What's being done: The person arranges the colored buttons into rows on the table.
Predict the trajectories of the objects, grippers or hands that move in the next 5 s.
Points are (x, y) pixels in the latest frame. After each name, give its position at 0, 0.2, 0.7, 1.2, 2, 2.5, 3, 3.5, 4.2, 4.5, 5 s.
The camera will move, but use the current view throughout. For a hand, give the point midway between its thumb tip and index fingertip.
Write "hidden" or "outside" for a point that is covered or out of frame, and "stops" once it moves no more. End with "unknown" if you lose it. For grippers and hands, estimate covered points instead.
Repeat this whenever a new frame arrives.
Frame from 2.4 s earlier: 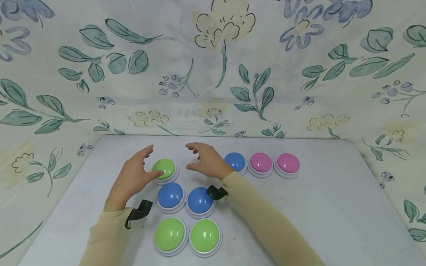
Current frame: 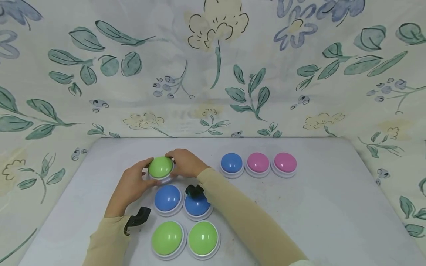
green button with white base: (161, 169) (163, 168) (172, 165) (181, 164) (191, 164) (195, 165) (199, 165) (201, 165) stops
left hand: (147, 170) (148, 168) (157, 165) (167, 163) (175, 164) (179, 164) (184, 165) (186, 164) (187, 164) (188, 165) (184, 162)
right hand: (159, 165) (161, 164) (170, 161) (178, 161) (187, 162) (191, 163) (195, 164) (197, 163) (200, 163) (200, 163) (197, 159)

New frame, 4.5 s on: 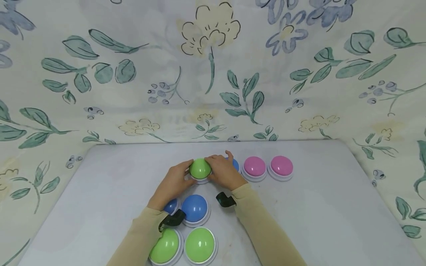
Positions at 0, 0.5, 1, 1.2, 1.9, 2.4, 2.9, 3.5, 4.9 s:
blue button with white base: (195, 211) (195, 211) (195, 211) (195, 211) (195, 211) (195, 210) (194, 211) (194, 211) (209, 196)
left hand: (185, 169) (181, 167) (173, 171) (174, 176) (173, 201) (174, 207) (178, 207) (179, 208) (193, 194)
right hand: (196, 167) (193, 164) (185, 174) (185, 183) (183, 199) (185, 202) (188, 205) (188, 205) (203, 192)

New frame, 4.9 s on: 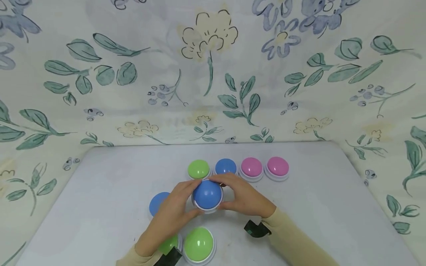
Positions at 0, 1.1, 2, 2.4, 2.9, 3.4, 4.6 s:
blue button with white base: (208, 196) (244, 198) (269, 197) (276, 195) (281, 193) (285, 193) (287, 193)
left hand: (192, 194) (228, 195) (251, 192) (257, 190) (263, 189) (267, 190) (270, 190)
right hand: (201, 192) (237, 195) (262, 194) (268, 192) (272, 192) (275, 192) (277, 192)

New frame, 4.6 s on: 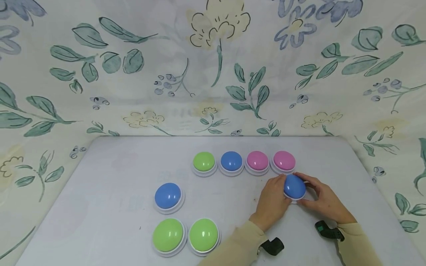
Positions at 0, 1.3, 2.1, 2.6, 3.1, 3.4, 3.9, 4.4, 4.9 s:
left hand: (276, 185) (275, 181) (249, 176) (212, 185) (192, 205) (190, 221) (185, 231) (187, 232) (189, 229)
right hand: (282, 187) (286, 183) (271, 183) (241, 196) (219, 211) (209, 219) (197, 230) (196, 232) (198, 228)

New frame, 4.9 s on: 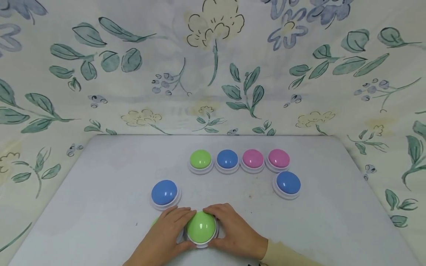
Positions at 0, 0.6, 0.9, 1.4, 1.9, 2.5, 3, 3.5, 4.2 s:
green button with white base: (201, 228) (212, 219) (218, 214) (229, 206) (238, 197) (247, 189) (252, 185) (257, 183) (259, 183)
left hand: (186, 226) (195, 216) (201, 213) (211, 205) (220, 195) (228, 187) (234, 183) (239, 181) (242, 182)
right hand: (194, 225) (204, 214) (209, 211) (220, 204) (230, 195) (237, 188) (242, 184) (247, 182) (250, 183)

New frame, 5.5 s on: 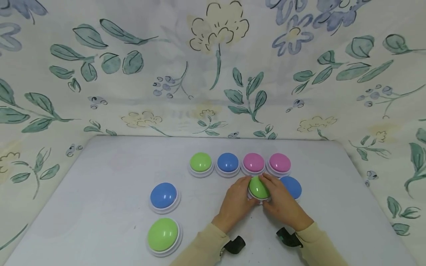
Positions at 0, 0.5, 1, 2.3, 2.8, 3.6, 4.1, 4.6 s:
left hand: (243, 187) (233, 183) (212, 189) (161, 215) (154, 230) (152, 235) stops
right hand: (250, 188) (244, 189) (228, 199) (183, 218) (169, 229) (160, 232) stops

